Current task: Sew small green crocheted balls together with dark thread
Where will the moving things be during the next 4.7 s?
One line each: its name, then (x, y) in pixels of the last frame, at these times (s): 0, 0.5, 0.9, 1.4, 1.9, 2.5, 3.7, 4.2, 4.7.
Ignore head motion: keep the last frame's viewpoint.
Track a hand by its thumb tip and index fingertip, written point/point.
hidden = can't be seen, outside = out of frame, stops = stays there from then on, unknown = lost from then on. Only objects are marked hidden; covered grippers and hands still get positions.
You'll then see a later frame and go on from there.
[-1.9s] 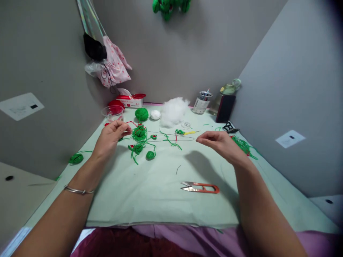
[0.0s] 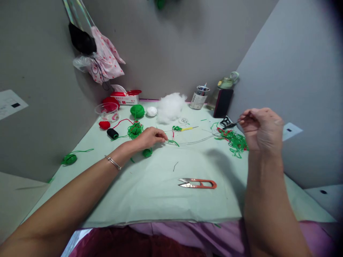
dark thread with needle: (199, 138) (201, 137) (198, 123) (196, 127) (154, 126) (180, 128) (179, 134) (198, 138) (197, 141)
left hand: (165, 140)/(167, 141) (161, 142)/(161, 144) (152, 131)/(149, 132) (152, 129)/(150, 135) (118, 108)/(118, 105) (151, 129)/(152, 131) (152, 130)/(147, 125) (172, 146)/(172, 148) (172, 142)/(171, 144)
right hand: (249, 110)/(256, 118) (250, 112)/(257, 118) (257, 113)/(262, 114) (255, 112)/(261, 117) (182, 138)/(183, 144) (218, 127)/(211, 132) (205, 135)/(202, 134) (172, 149)/(173, 154) (169, 150)/(168, 155)

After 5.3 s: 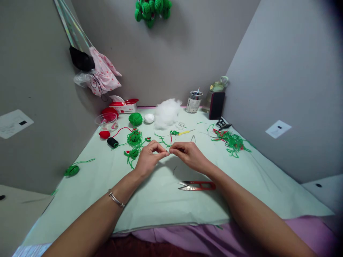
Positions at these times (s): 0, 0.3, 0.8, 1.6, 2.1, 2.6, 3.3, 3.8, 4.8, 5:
small green crocheted ball: (146, 159) (146, 159) (146, 159) (146, 158) (150, 140) (155, 141) (157, 142) (156, 144) (158, 144) (161, 147)
dark thread with needle: (192, 140) (192, 139) (166, 135) (197, 135) (195, 149) (178, 166) (179, 165) (177, 167) stops
left hand: (169, 153)/(164, 155) (170, 151)/(164, 152) (144, 132)/(138, 131) (150, 154)/(149, 150) (149, 132)/(155, 134) (153, 138)/(158, 134) (154, 138)/(160, 137) (155, 139)/(155, 140) (159, 144)/(157, 137) (163, 148)/(160, 139)
right hand: (171, 150)/(170, 156) (169, 151)/(170, 158) (188, 139)/(188, 143) (234, 118)/(236, 117) (191, 127)/(191, 129) (167, 151)/(168, 155) (170, 148)/(171, 150) (167, 154)/(167, 157) (164, 155)/(166, 158) (163, 154)/(166, 158)

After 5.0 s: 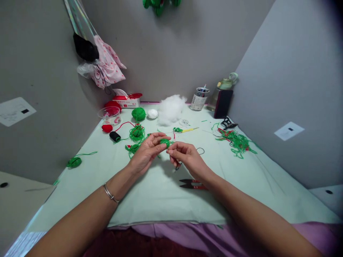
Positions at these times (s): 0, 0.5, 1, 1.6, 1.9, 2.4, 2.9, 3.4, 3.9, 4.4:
small green crocheted ball: (165, 143) (164, 143) (163, 144) (164, 139) (166, 144) (168, 146) (169, 147) (169, 144) (173, 150) (173, 150)
dark thread with needle: (178, 166) (178, 166) (178, 166) (180, 165) (180, 165) (179, 162) (178, 162) (185, 158) stops
left hand: (167, 144)/(164, 135) (153, 130)/(153, 127) (151, 128)/(150, 131) (164, 140)/(168, 137) (166, 147)/(169, 141) (169, 150)/(171, 142) (171, 151)/(173, 143) (171, 146)/(170, 142) (175, 151)/(175, 148) (175, 152)/(176, 149)
right hand: (167, 151)/(170, 155) (168, 151)/(168, 153) (167, 152)/(168, 155) (170, 150)/(166, 148) (169, 151)/(172, 153) (170, 151)/(171, 151) (170, 152)/(172, 147) (208, 110)/(215, 108) (216, 107)/(229, 104) unknown

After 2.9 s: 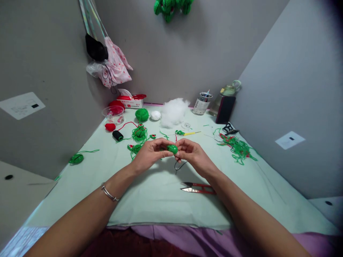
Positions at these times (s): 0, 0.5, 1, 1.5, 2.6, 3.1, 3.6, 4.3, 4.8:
small green crocheted ball: (173, 149) (172, 146) (176, 152) (176, 153) (172, 154) (174, 155) (177, 157) (176, 156) (172, 151)
dark thread with needle: (180, 165) (186, 161) (186, 161) (186, 161) (179, 167) (180, 167) (189, 158) (193, 164) (191, 161)
left hand: (175, 153)/(177, 146) (174, 148)/(174, 144) (178, 154)/(178, 151) (178, 154)/(179, 152) (175, 157)/(176, 158) (177, 158)/(179, 153) (177, 157)/(178, 153) (175, 152)/(181, 154) (172, 149)/(175, 148)
right hand: (174, 154)/(175, 149) (211, 115)/(217, 113) (218, 112)/(232, 110) unknown

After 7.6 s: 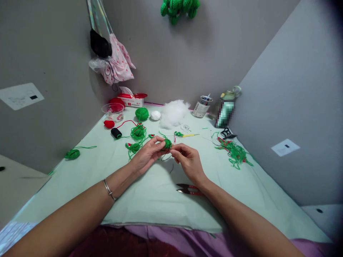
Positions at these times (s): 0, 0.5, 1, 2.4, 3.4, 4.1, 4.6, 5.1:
dark thread with needle: (168, 158) (167, 158) (165, 162) (172, 164) (210, 154) (213, 154) (174, 157) (173, 160)
left hand: (168, 142)/(165, 143) (169, 143)/(166, 141) (173, 149)/(171, 147) (172, 150)/(169, 144) (168, 152)/(170, 147) (169, 148)/(170, 144) (168, 145)/(171, 142) (172, 150)/(169, 147)
right hand: (170, 150)/(171, 153) (170, 150)/(172, 148) (173, 148)/(174, 151) (173, 150)/(172, 151) (275, 139)/(270, 147) (301, 146)/(292, 151) (179, 149)/(176, 150) (174, 148)/(174, 150)

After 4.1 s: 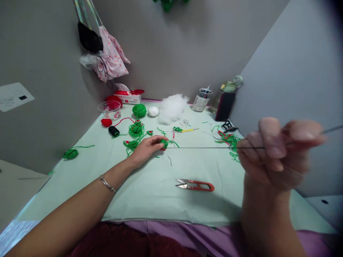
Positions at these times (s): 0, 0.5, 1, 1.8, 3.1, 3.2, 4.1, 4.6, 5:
dark thread with needle: (209, 148) (172, 153) (171, 155) (168, 158) (165, 153) (165, 154) (167, 161) (198, 136) (179, 152)
left hand: (166, 144)/(168, 140) (165, 141)/(168, 137) (169, 146)/(167, 142) (163, 138)/(167, 134) (165, 142)/(168, 137) (165, 142)/(168, 137) (169, 148)/(169, 143) (167, 151)/(168, 146) (166, 147)/(170, 140)
right hand: (306, 135)/(295, 140) (176, 144)/(174, 145) (171, 144)/(172, 146) (177, 142)/(170, 142) (171, 148)/(170, 151) (170, 148)/(170, 151) (173, 147)/(170, 150) (242, 116)/(242, 121) (190, 140)/(188, 142)

